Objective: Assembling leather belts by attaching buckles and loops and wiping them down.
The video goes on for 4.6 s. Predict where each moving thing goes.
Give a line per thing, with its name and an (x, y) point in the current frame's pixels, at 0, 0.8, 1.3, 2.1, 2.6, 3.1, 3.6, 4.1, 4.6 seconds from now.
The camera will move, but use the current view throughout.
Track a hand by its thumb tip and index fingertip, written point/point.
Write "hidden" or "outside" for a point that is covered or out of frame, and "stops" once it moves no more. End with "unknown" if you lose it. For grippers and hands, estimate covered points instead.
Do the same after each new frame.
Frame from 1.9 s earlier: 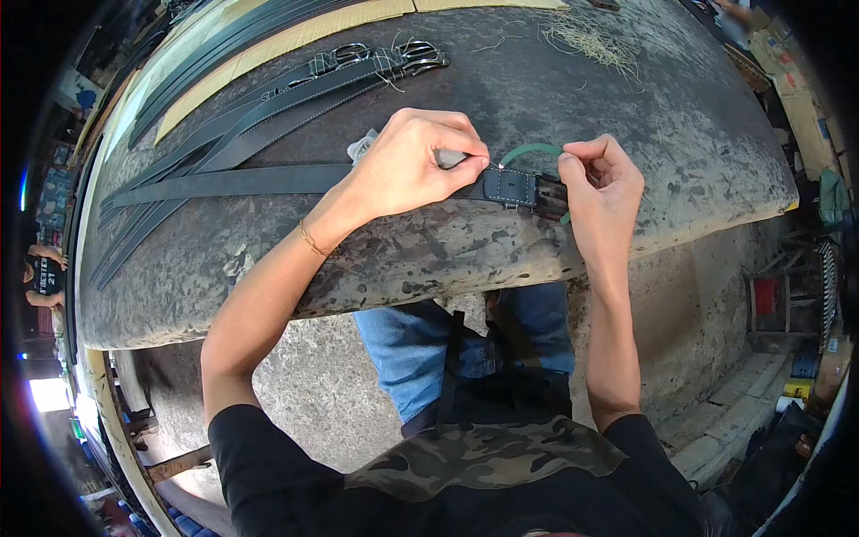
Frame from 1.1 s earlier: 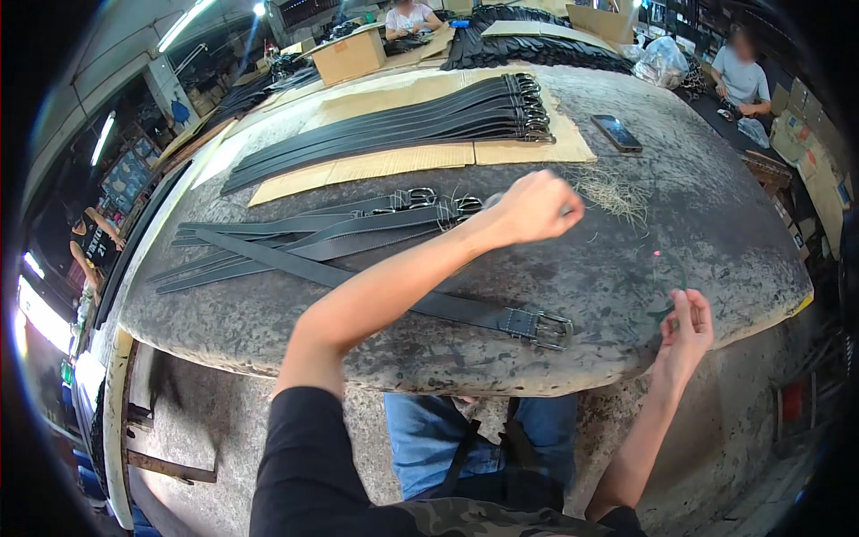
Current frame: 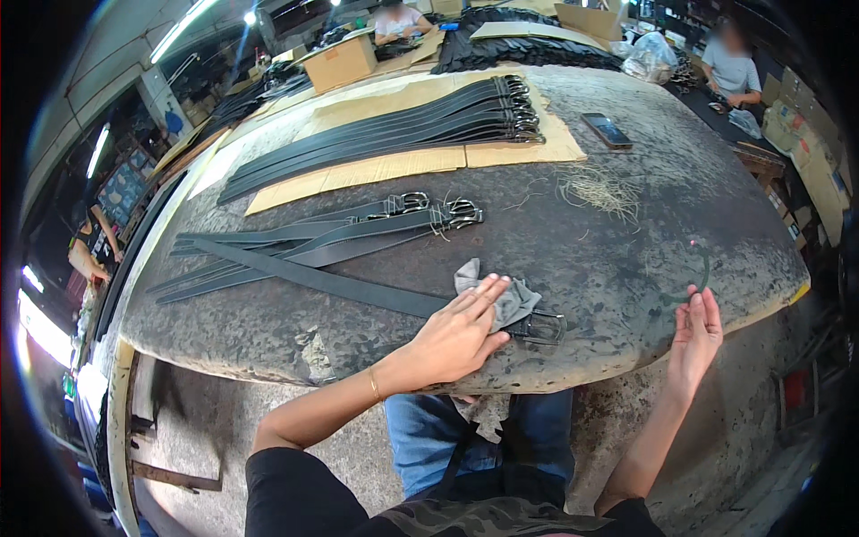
green incense coil piece: (705, 275) (694, 328) (749, 323) (707, 430) (736, 398) (614, 196) (667, 124) (569, 59) (592, 51)
grey cloth rag: (502, 297) (491, 310) (499, 304) (735, 342) (508, 372) (516, 307) (369, 273) (216, 163) (296, 168)
black leather belt with buckle: (352, 289) (352, 289) (352, 289) (352, 289) (372, 291) (379, 279) (400, 237) (380, 129) (406, 147)
left hand: (504, 340)/(500, 301) (492, 349)/(519, 317) (495, 321)/(518, 308) (756, 314)/(765, 304) (509, 336)/(505, 314) (506, 288)/(513, 273) (349, 249)/(352, 225) (209, 165)/(209, 151) (289, 173)/(296, 158)
right hand: (699, 299)/(702, 287) (704, 343)/(705, 340) (747, 335)/(749, 328) (697, 442)/(698, 431) (730, 409)/(725, 402) (607, 212)/(601, 220) (666, 120)/(675, 122) (567, 67)/(575, 72) (588, 60)/(598, 56)

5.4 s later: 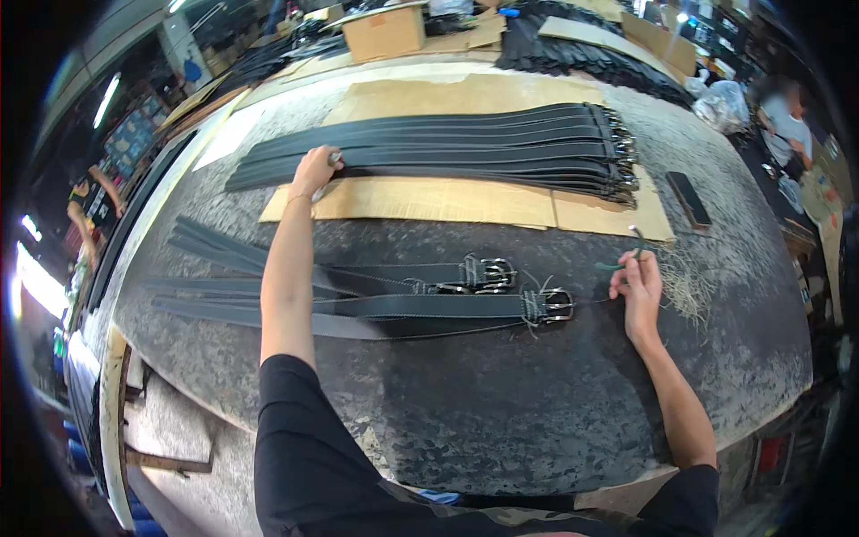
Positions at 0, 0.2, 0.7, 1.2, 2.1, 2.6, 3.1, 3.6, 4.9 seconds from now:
green incense coil piece: (639, 247) (651, 245) (650, 248) (646, 242) (641, 241) (648, 240) (658, 242) stops
grey cloth rag: (333, 161) (333, 168) (329, 158) (411, 154) (556, 172) (532, 158) (511, 153) (387, 167) (346, 183)
black leather belt with buckle: (436, 152) (440, 157) (436, 156) (462, 152) (442, 151) stops
left hand: (339, 163)/(339, 152) (349, 162)/(342, 158) (342, 154)/(324, 160) (434, 148)/(425, 139) (593, 150)/(591, 135) (567, 135)/(566, 124) (514, 126)/(507, 121) (383, 139)/(367, 144) (363, 156)/(349, 142)
right hand: (631, 256)/(627, 261) (642, 255)/(638, 260) (644, 254)/(639, 259) (637, 249)/(632, 256) (634, 247)/(629, 251) (639, 247)/(634, 250) (647, 252)/(642, 255) stops

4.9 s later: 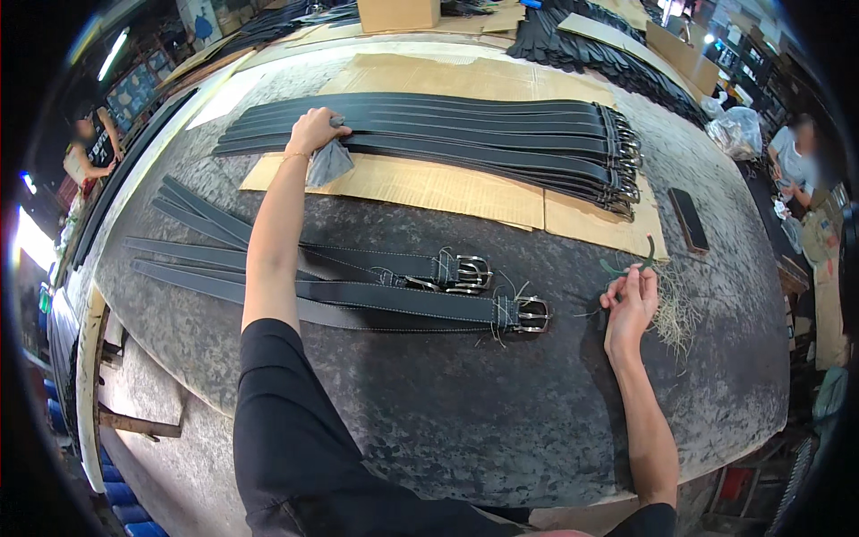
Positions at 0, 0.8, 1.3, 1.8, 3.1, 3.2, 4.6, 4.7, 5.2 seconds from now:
green incense coil piece: (648, 259) (632, 237) (669, 268) (697, 268) (598, 440) (597, 440) (658, 437) stops
grey cloth rag: (330, 157) (344, 361) (453, 389) (464, 447) (460, 465) stops
black leather belt with buckle: (336, 291) (336, 291) (342, 343) (413, 407) (451, 408) (453, 408) (470, 432) (470, 432) (435, 426)
black leather belt with buckle: (342, 315) (342, 315) (317, 366) (386, 358) stops
left hand: (349, 132)/(337, 116) (426, 315)/(418, 279) (491, 401)/(501, 366) (544, 437)/(536, 440) (551, 434)/(558, 433) (552, 434)/(559, 433) (674, 280)/(675, 267) (663, 317)/(663, 302) (526, 447)/(540, 447)
right hand: (637, 267)/(631, 270) (622, 245)/(615, 246) (661, 279)/(653, 280) (692, 278)/(687, 268) (597, 452)/(603, 451) (597, 452)/(603, 451) (658, 445)/(660, 444) stops

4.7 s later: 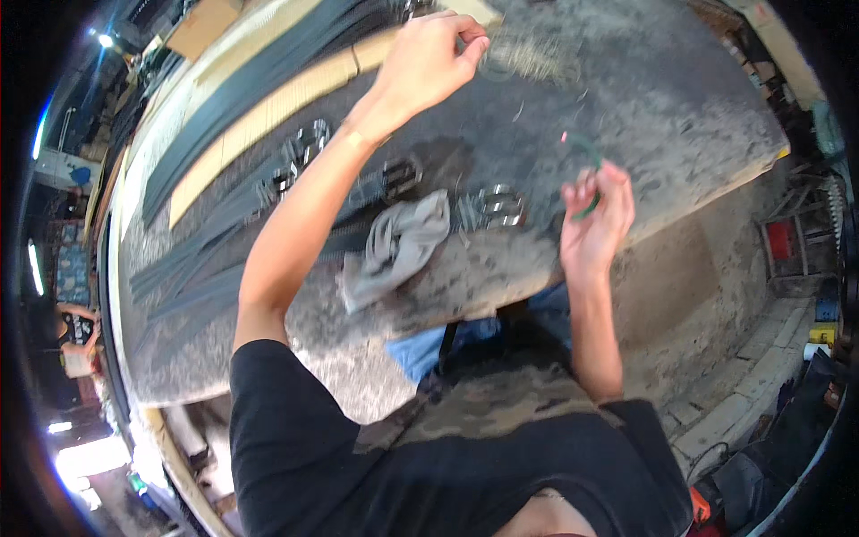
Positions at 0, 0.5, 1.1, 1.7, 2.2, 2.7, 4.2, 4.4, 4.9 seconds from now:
green incense coil piece: (597, 161) (587, 162) (499, 226) (491, 236) (508, 224) (584, 194) (518, 212) (548, 194) (550, 190)
black leather belt with buckle: (329, 242) (305, 260) (311, 253) (317, 251) (315, 252) (315, 252) (319, 251) (315, 251) (306, 256)
left hand: (485, 53)/(480, 45) (441, 247)/(449, 237) (438, 234)/(439, 226) (435, 235)/(438, 228) (432, 225)/(433, 218) (491, 38)/(489, 33) (465, 241)/(461, 200) (449, 228)/(465, 203) (441, 219)/(448, 206)
right hand: (603, 174)/(604, 170) (592, 177)/(592, 168) (502, 239)/(511, 236) (493, 250)/(501, 245) (513, 236)/(522, 233) (587, 205)/(592, 202) (528, 221)/(532, 217) (552, 207)/(555, 204) (557, 197)/(559, 197)

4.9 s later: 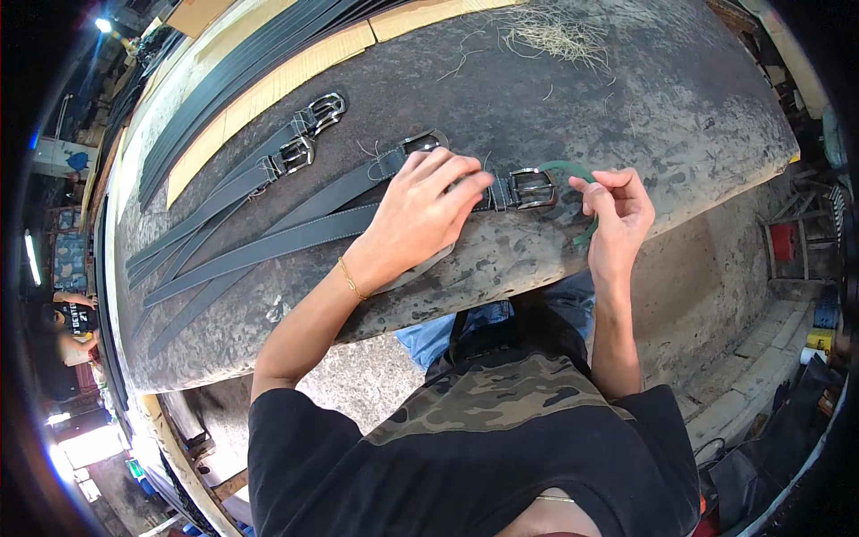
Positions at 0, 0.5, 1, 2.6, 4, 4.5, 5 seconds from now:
green incense coil piece: (585, 175) (522, 188) (511, 192) (506, 195) (739, 202) (690, 202) (718, 196)
grey cloth rag: (424, 266) (424, 266) (424, 266) (424, 266) (439, 230) (485, 213) (483, 181)
black leather belt with buckle: (322, 230) (320, 230) (323, 226) (321, 230) (342, 225) stops
left hand: (470, 196)/(480, 183) (462, 196)/(463, 189) (464, 199)/(464, 191) (459, 208)/(461, 196) (415, 225)/(435, 197) (486, 220)/(501, 154) (451, 221)/(464, 203)
right hand: (592, 182)/(595, 182) (526, 201)/(536, 193) (517, 209)/(525, 201) (514, 213)/(522, 205) (730, 225)/(738, 216) (700, 227)/(700, 216) (718, 208)/(719, 207)

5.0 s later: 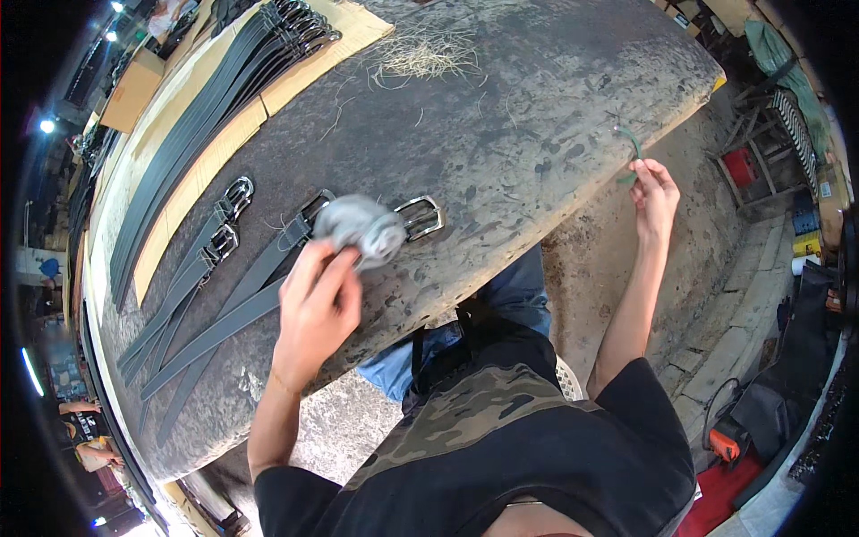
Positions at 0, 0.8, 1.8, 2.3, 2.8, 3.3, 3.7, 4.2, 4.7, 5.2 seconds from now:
green incense coil piece: (638, 150) (640, 146) (573, 123) (542, 120) (444, 185) (436, 204) (437, 204) (437, 207) (445, 192) (544, 139)
grey cloth rag: (360, 231) (407, 229) (372, 287) (372, 287) (372, 287) (372, 287) (372, 287) (372, 287) (372, 287) (399, 224)
black leather belt with buckle: (264, 302) (264, 302) (264, 302) (271, 291) (273, 290) (272, 291) (271, 293) (271, 293) (240, 309) (240, 309)
left hand: (353, 271)/(355, 253) (393, 269)/(409, 232) (388, 267)/(385, 245) (400, 268)/(405, 248) (397, 260)/(389, 233) (397, 258)/(387, 235) (397, 259)/(387, 235) (398, 260)/(388, 236) (365, 287)/(368, 251) (401, 279)/(401, 248)
right hand: (640, 163)/(642, 160) (646, 167)/(646, 163) (578, 145)/(576, 128) (548, 141)/(548, 123) (461, 184)/(460, 175) (448, 208)/(447, 200) (450, 209)/(449, 200) (451, 209)/(448, 201) (452, 201)/(450, 195) (560, 154)/(556, 141)

